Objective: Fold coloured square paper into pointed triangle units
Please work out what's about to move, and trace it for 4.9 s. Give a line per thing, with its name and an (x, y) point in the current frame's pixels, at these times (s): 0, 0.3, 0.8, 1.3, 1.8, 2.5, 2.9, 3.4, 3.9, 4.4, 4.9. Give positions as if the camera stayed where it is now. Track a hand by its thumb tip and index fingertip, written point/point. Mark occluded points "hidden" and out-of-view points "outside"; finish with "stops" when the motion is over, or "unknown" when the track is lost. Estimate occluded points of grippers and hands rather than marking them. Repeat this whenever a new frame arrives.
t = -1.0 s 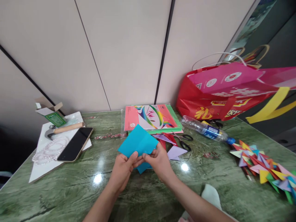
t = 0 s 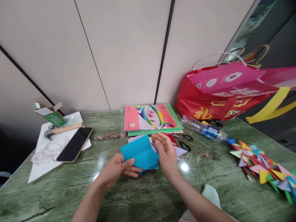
blue square paper: (139, 154) (142, 162) (134, 158) (135, 165) (135, 169) (137, 171) (137, 172) (137, 171) (139, 173) stops
left hand: (139, 161)/(141, 162) (142, 167)/(144, 169) (131, 150)/(133, 148) (134, 151)/(136, 150) (137, 154)/(139, 154) (140, 160)/(138, 154) (141, 162)/(138, 154) (140, 163)/(138, 153) (141, 165)/(140, 155) (141, 163)/(139, 152) (143, 164)/(141, 152)
right hand: (156, 140)/(157, 134) (146, 149)/(147, 140) (142, 155)/(141, 144) (142, 153)/(136, 149) (139, 160)/(142, 156) (139, 163)/(143, 155) (138, 164)/(143, 154) (139, 157)/(140, 153) (141, 153)/(141, 158) (140, 156)/(140, 156) (141, 155)/(144, 160)

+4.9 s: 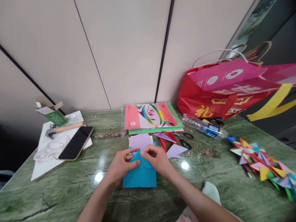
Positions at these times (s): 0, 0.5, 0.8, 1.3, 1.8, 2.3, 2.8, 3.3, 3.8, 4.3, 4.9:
blue square paper: (141, 172) (140, 173) (137, 169) (141, 172) (140, 171) (126, 155) (134, 161) (135, 158) (135, 161) (142, 154) (140, 143)
left hand: (143, 162)/(141, 150) (143, 161)/(140, 150) (140, 158)/(138, 152) (144, 161)/(141, 160) (141, 156)/(135, 162) (124, 144)/(121, 147) (134, 149)/(133, 151) (134, 149)/(135, 148) (137, 152)/(136, 152) (137, 152)/(134, 140) (135, 154)/(138, 150)
right hand: (141, 153)/(145, 158) (140, 154)/(140, 153) (139, 157)/(141, 155) (141, 154)/(143, 158) (143, 154)/(142, 158) (145, 151)/(146, 154) (142, 151)/(143, 151) (144, 152)/(141, 150) (142, 153)/(141, 151) (148, 149)/(145, 150) (147, 154)/(141, 155)

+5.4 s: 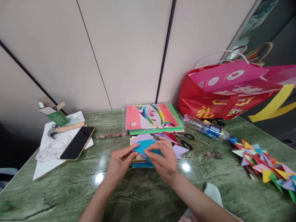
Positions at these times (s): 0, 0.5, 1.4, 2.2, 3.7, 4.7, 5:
blue square paper: (145, 147) (142, 143) (146, 140) (146, 141) (149, 141) stops
left hand: (138, 153)/(140, 145) (137, 153)/(140, 150) (136, 149)/(134, 141) (135, 150)/(134, 146) (141, 153)/(138, 146) (138, 152)/(138, 153) (136, 152)/(139, 153)
right hand: (150, 152)/(143, 153) (147, 153)/(143, 154) (145, 150)/(148, 153) (145, 149)/(150, 156) (143, 153)/(144, 150) (145, 149)/(147, 150) (145, 149)/(146, 152)

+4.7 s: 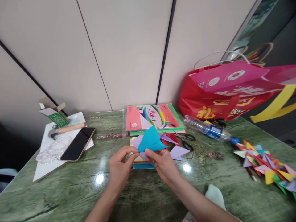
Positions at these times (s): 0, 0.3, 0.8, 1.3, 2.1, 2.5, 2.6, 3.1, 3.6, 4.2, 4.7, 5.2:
blue square paper: (151, 141) (150, 142) (150, 142) (151, 142) (149, 142) (147, 143) (145, 142) (144, 143) (144, 143) (142, 143) (138, 143) (145, 151)
left hand: (138, 153)/(138, 154) (137, 153)/(140, 154) (134, 151)/(136, 149) (142, 156)/(141, 151) (142, 155)/(140, 160) (143, 156)/(142, 157) (143, 155)/(142, 156) (145, 156)/(145, 157) (146, 156)/(146, 158) (145, 156)/(146, 157) (142, 153)/(141, 156) (146, 158)/(144, 162)
right hand: (146, 150)/(148, 151) (146, 150)/(147, 152) (147, 149)/(148, 151) (145, 153)/(146, 151) (144, 153)/(147, 155) (143, 155)/(144, 153) (143, 154)/(145, 154) (144, 151)/(149, 156) (146, 150)/(150, 155) (150, 145)/(151, 152) (164, 133)/(162, 133) (149, 149)/(153, 135)

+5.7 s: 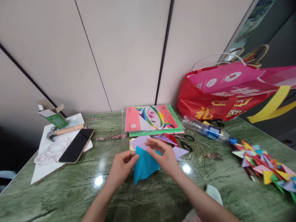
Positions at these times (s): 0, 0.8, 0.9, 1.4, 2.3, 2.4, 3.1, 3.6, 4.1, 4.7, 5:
blue square paper: (145, 164) (142, 166) (143, 166) (144, 166) (140, 168) (139, 168) (143, 169) (143, 170) (139, 169) stops
right hand: (147, 150)/(146, 141) (146, 154)/(143, 152) (145, 154)/(143, 153) (145, 153)/(144, 155) (145, 157)/(143, 156) (143, 157)/(140, 155) (144, 153)/(143, 152) (145, 151)/(143, 154) (141, 159)/(141, 155) stops

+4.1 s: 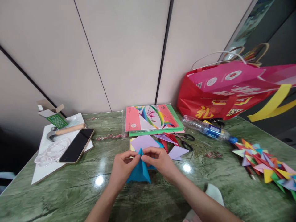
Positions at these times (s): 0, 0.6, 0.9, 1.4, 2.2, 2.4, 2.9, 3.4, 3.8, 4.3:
left hand: (142, 156)/(142, 159) (140, 154)/(139, 153) (141, 155)/(139, 156) (141, 155)/(140, 156) (143, 158)/(140, 155) (143, 159)/(140, 156) (142, 158)/(139, 155) (143, 159)/(139, 155) (143, 160)/(139, 155) (145, 162)/(140, 154)
right hand: (141, 158)/(141, 155) (141, 159)/(142, 156) (141, 159)/(142, 157) (141, 164)/(142, 157) (141, 163)/(142, 156) (141, 164)/(141, 157) (142, 171)/(140, 155) (141, 169)/(140, 155) (141, 168)/(141, 155) (144, 155)/(144, 155)

